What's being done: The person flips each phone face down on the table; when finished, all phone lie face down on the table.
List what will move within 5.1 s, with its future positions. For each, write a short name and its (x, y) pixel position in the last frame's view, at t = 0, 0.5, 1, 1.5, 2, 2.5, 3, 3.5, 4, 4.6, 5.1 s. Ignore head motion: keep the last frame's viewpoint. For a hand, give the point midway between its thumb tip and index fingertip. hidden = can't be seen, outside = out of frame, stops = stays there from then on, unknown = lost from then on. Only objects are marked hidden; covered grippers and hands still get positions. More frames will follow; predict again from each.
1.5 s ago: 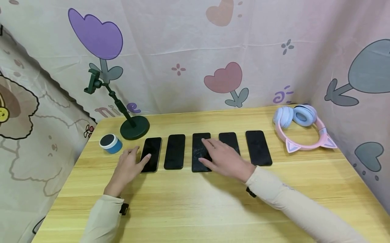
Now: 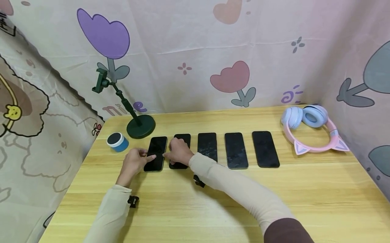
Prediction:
left hand: (146, 156) (146, 156) (145, 155) (141, 154) (138, 151) (137, 150) (138, 147) (139, 147) (141, 147) (145, 147) (147, 147)
right hand: (161, 158) (157, 159) (156, 159) (155, 157) (153, 152) (149, 152) (147, 150) stops

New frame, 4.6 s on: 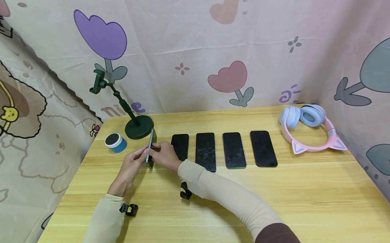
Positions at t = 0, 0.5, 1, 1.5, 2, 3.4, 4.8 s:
left hand: (143, 147) (145, 147) (146, 150) (144, 154) (142, 154) (166, 156) (166, 151)
right hand: (143, 147) (145, 147) (149, 150) (152, 160) (157, 158) (183, 149) (179, 154)

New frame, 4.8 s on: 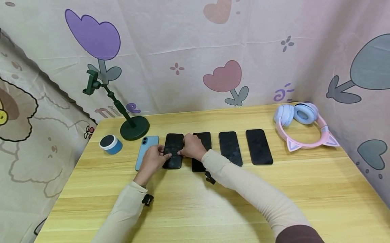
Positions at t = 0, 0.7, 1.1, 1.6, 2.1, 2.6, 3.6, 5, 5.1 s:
left hand: (163, 152) (158, 149) (155, 147) (155, 147) (157, 144) (160, 144) (165, 147) (170, 158) (170, 159)
right hand: (175, 154) (171, 150) (169, 148) (167, 148) (166, 146) (164, 143) (165, 143) (171, 149) (171, 149)

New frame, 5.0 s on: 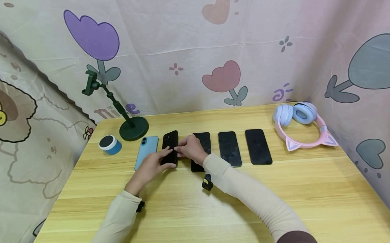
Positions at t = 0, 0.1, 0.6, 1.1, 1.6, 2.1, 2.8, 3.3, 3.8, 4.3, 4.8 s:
large dark smartphone: (201, 152) (201, 152) (201, 152) (201, 152) (201, 152) (201, 152) (200, 151) (199, 150) (196, 149) (194, 148) (192, 148)
left hand: (169, 159) (169, 159) (169, 156) (177, 151) (187, 153) (189, 156) (191, 154) (189, 149) (185, 146) stops
right hand: (170, 149) (170, 150) (174, 148) (186, 144) (199, 144) (203, 153) (202, 152) (200, 149) (197, 147) (193, 146) (190, 147)

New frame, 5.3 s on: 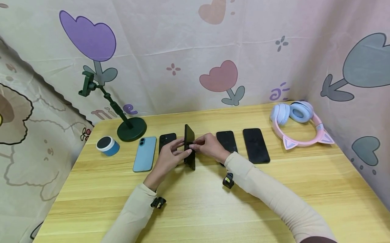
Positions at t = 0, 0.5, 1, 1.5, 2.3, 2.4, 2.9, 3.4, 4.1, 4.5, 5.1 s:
left hand: (184, 144) (186, 149) (189, 155) (191, 156) (192, 159) (192, 159) (193, 160) (196, 152) (212, 153) (217, 159) (218, 157)
right hand: (186, 146) (185, 145) (186, 143) (188, 143) (193, 143) (193, 144) (196, 146) (204, 142) (225, 139) (230, 142) (230, 146)

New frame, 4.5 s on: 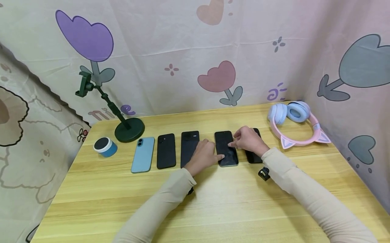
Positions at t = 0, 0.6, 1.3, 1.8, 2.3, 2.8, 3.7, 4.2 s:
light blue smartphone: (226, 148) (226, 149) (223, 147) (221, 146) (218, 145) stops
left hand: (215, 159) (217, 157) (215, 149) (212, 146) (209, 145) (210, 144) (214, 146) (215, 149)
right hand: (229, 142) (228, 146) (225, 145) (222, 142) (217, 142) (213, 140) stops

